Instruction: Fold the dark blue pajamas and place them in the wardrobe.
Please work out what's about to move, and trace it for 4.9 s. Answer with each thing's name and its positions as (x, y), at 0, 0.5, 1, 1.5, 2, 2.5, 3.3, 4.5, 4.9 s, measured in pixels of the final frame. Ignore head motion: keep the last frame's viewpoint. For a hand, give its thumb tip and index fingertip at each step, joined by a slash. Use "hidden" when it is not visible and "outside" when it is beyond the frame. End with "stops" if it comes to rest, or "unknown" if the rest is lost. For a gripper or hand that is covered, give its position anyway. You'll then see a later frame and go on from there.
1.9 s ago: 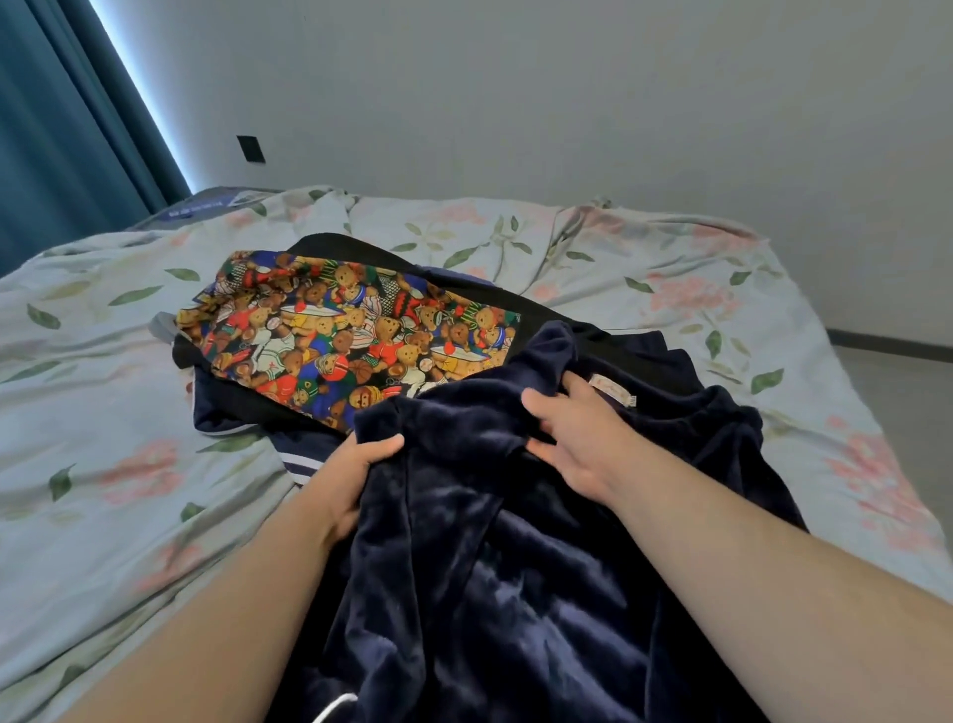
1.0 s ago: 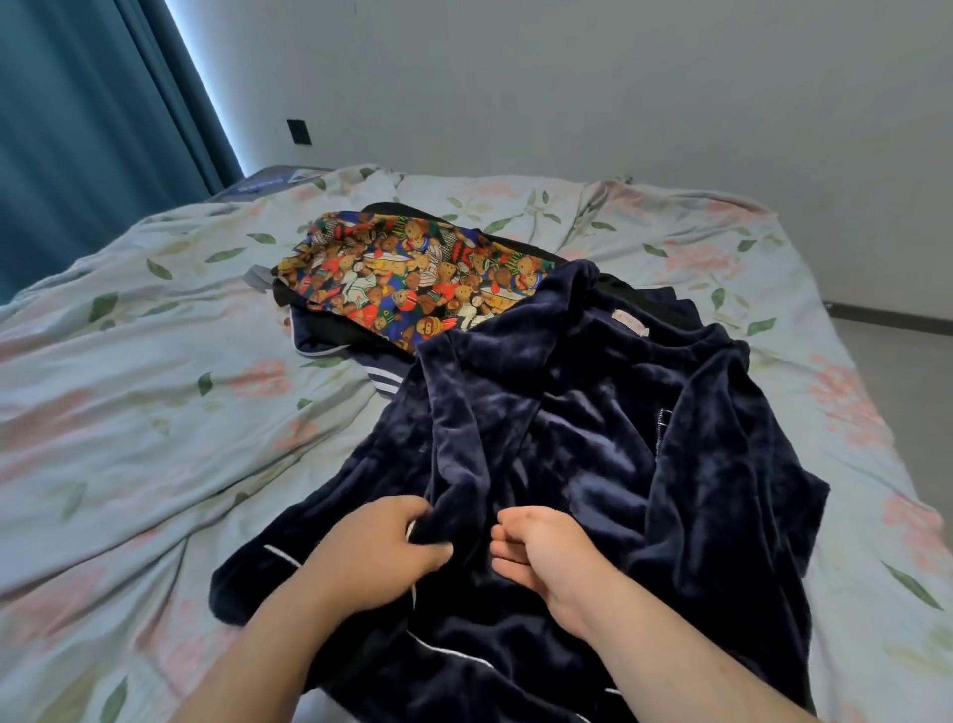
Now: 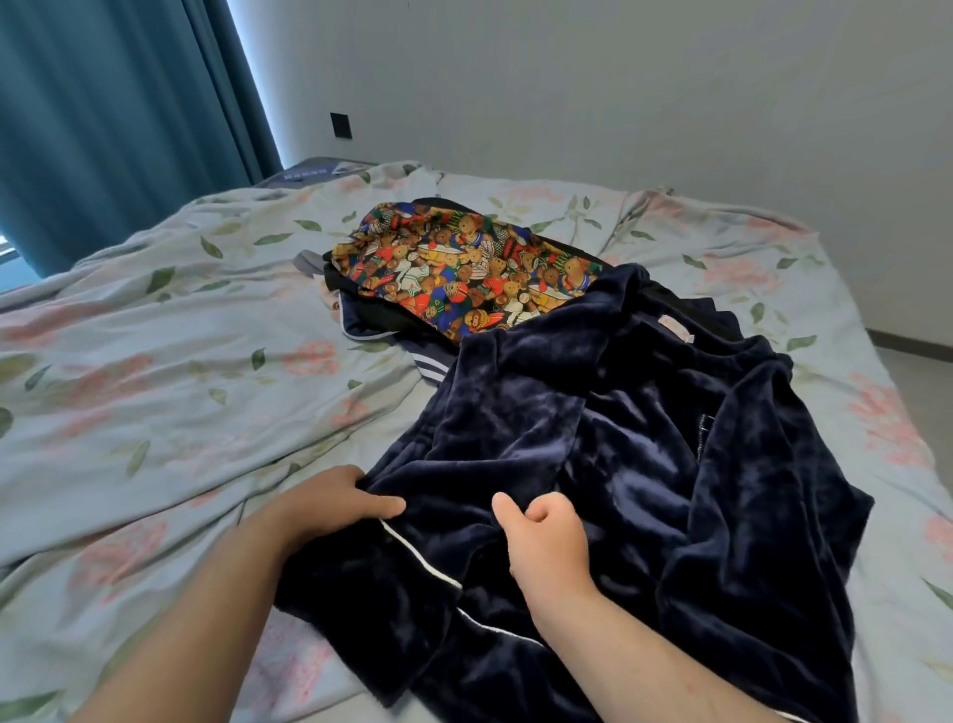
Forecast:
dark blue velvet pajama top: (618, 499) (649, 511) (655, 517) (788, 578) (818, 631) (757, 626) outside outside outside
left hand: (407, 498)/(381, 497) (441, 468)/(498, 536) (547, 467)/(520, 458) (834, 426)/(842, 327) (770, 608)/(752, 559) outside outside outside outside
right hand: (498, 500)/(525, 523) (459, 576)/(464, 567) (553, 657)/(547, 609) outside/(838, 686) outside outside outside outside outside

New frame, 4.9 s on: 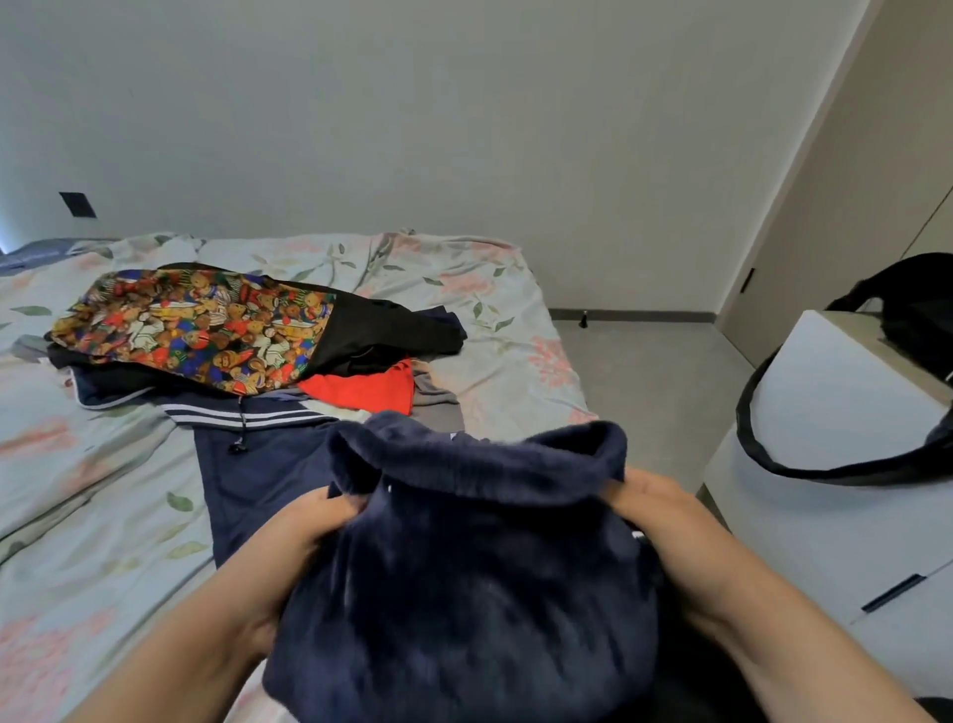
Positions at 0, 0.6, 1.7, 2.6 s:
dark blue velvet pajama top: (469, 566) (445, 495) (452, 510) (458, 506)
left hand: (442, 518)/(390, 524) (365, 387)/(361, 402) (442, 474)/(432, 435) (416, 507)/(421, 520)
right hand: (562, 473)/(537, 481) (512, 378)/(509, 396) (482, 467)/(520, 435) (503, 477)/(489, 504)

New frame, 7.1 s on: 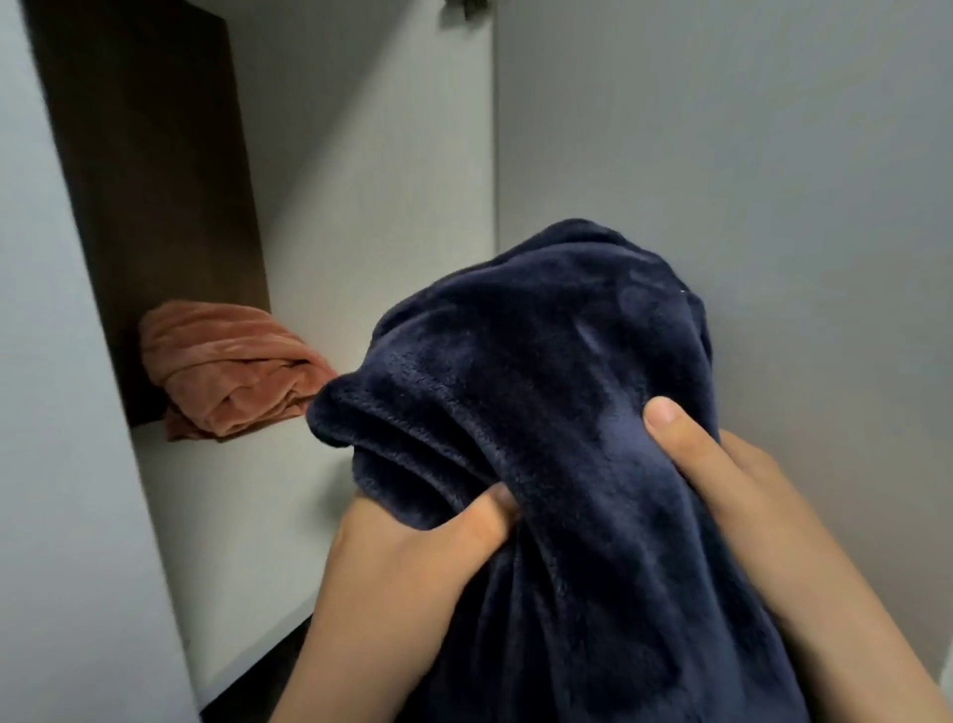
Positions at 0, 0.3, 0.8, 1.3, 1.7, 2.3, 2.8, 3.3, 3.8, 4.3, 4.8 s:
dark blue velvet pajama top: (558, 462) (478, 379) (258, 335) (154, 424) (124, 433) (85, 416) (42, 424) (28, 416) (60, 416) (92, 414) (92, 414)
left hand: (540, 470)/(491, 423) (442, 334)/(388, 305) (266, 297)/(177, 319) (304, 428)/(194, 412) (288, 509)/(177, 451) (144, 426)/(29, 444) (121, 407)/(48, 418) (105, 406)/(39, 412) (182, 417)/(91, 415) (388, 384)/(368, 370) (406, 483)/(379, 413)
right hand: (658, 400)/(607, 430) (526, 268)/(505, 341) (318, 272)/(306, 305) (256, 332)/(253, 350) (246, 412)/(232, 387) (217, 445)/(221, 366) (216, 410)/(205, 361) (194, 411)/(185, 367) (256, 391)/(257, 374) (394, 376)/(397, 337) (434, 459)/(429, 408)

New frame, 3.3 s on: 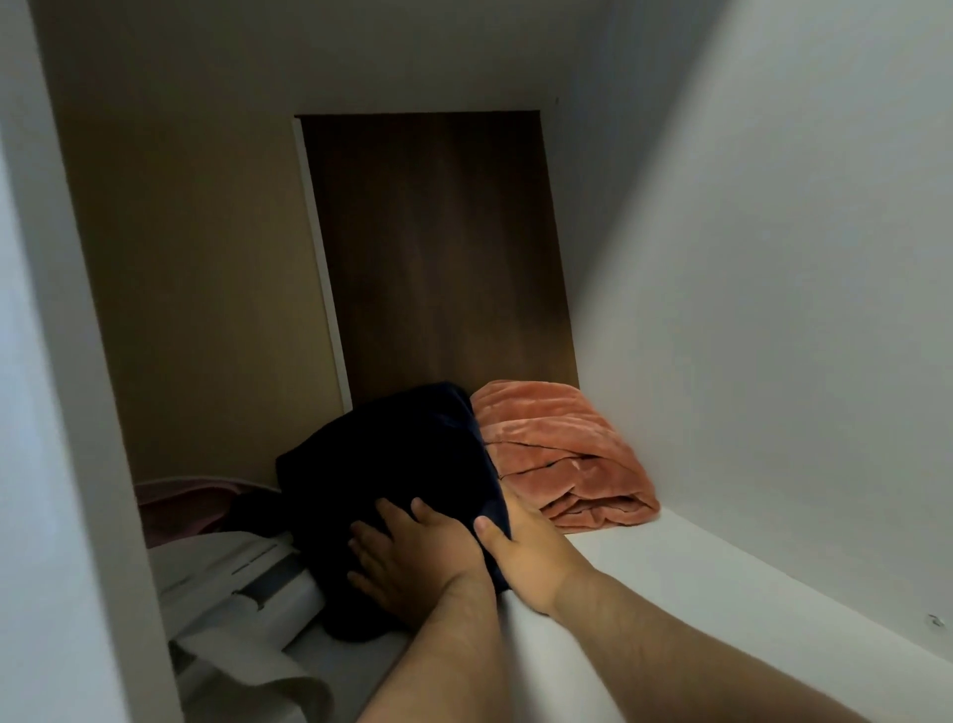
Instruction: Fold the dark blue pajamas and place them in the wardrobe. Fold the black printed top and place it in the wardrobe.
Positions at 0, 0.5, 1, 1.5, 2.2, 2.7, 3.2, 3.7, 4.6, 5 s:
dark blue velvet pajama top: (395, 477) (409, 482) (428, 483) (428, 483) (428, 483) hidden hidden hidden hidden hidden
left hand: (408, 503)/(371, 499) (460, 532)/(392, 516) (723, 556)/(685, 512) outside/(701, 667) outside outside unknown
right hand: (478, 517)/(476, 462) (533, 511)/(541, 479) (735, 528)/(738, 451) outside/(826, 652) outside outside unknown

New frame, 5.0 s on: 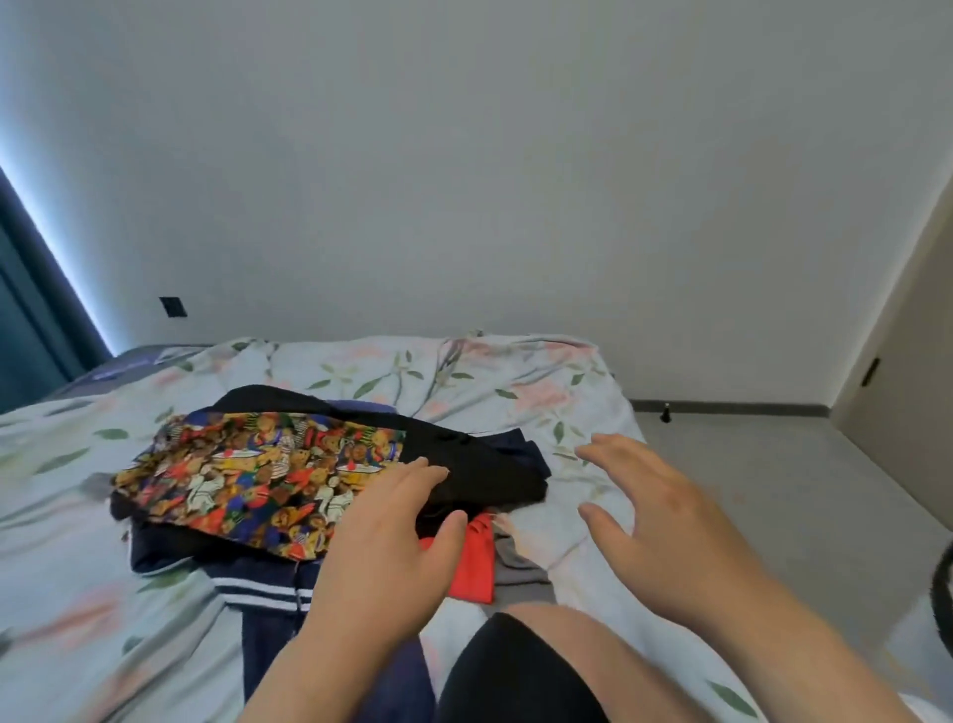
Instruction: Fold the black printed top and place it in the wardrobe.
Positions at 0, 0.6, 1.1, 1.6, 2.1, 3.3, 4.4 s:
black top with teddy bear print: (305, 470) (305, 468) (305, 480) (295, 466) (363, 492) (386, 534) (459, 527)
left hand: (459, 506)/(451, 454) (242, 454)/(218, 418) (234, 444)/(242, 450) (300, 470)/(293, 475) (430, 535)/(420, 539) (388, 634)/(407, 657) (474, 408)/(469, 411)
right hand: (582, 501)/(567, 443) (370, 458)/(366, 428) (333, 449)/(331, 421) (347, 444)/(322, 445) (503, 522)/(525, 519) (552, 488)/(569, 462) (623, 486)/(620, 485)

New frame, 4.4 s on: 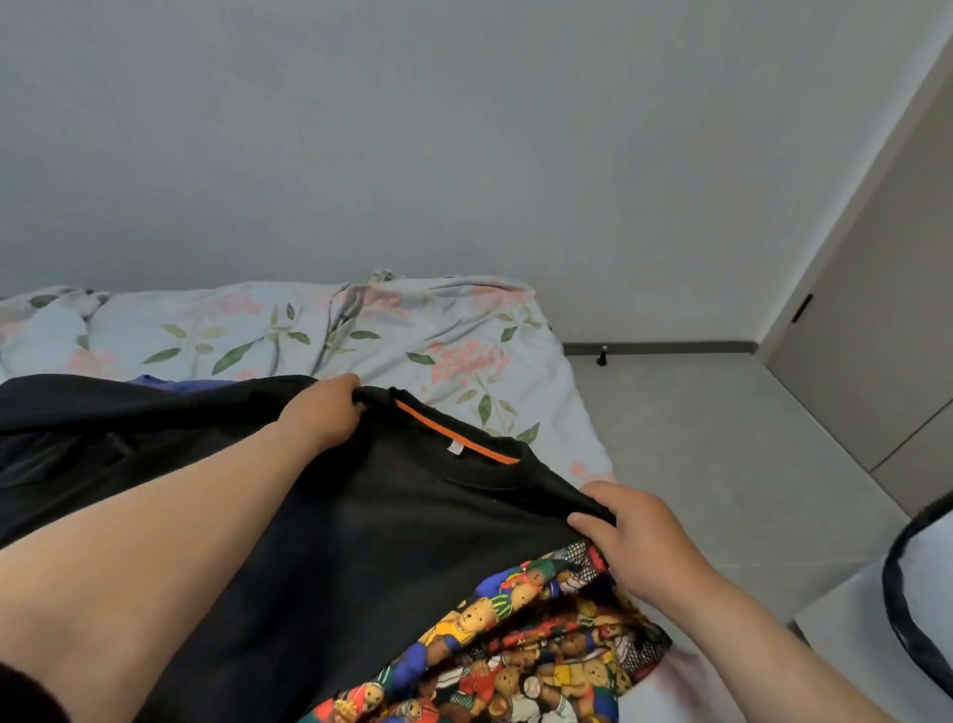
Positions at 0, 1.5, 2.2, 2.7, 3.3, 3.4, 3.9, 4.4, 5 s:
black top with teddy bear print: (343, 574) hidden (304, 481) (361, 477) (376, 463) (374, 460) (395, 435) (420, 437) (456, 427)

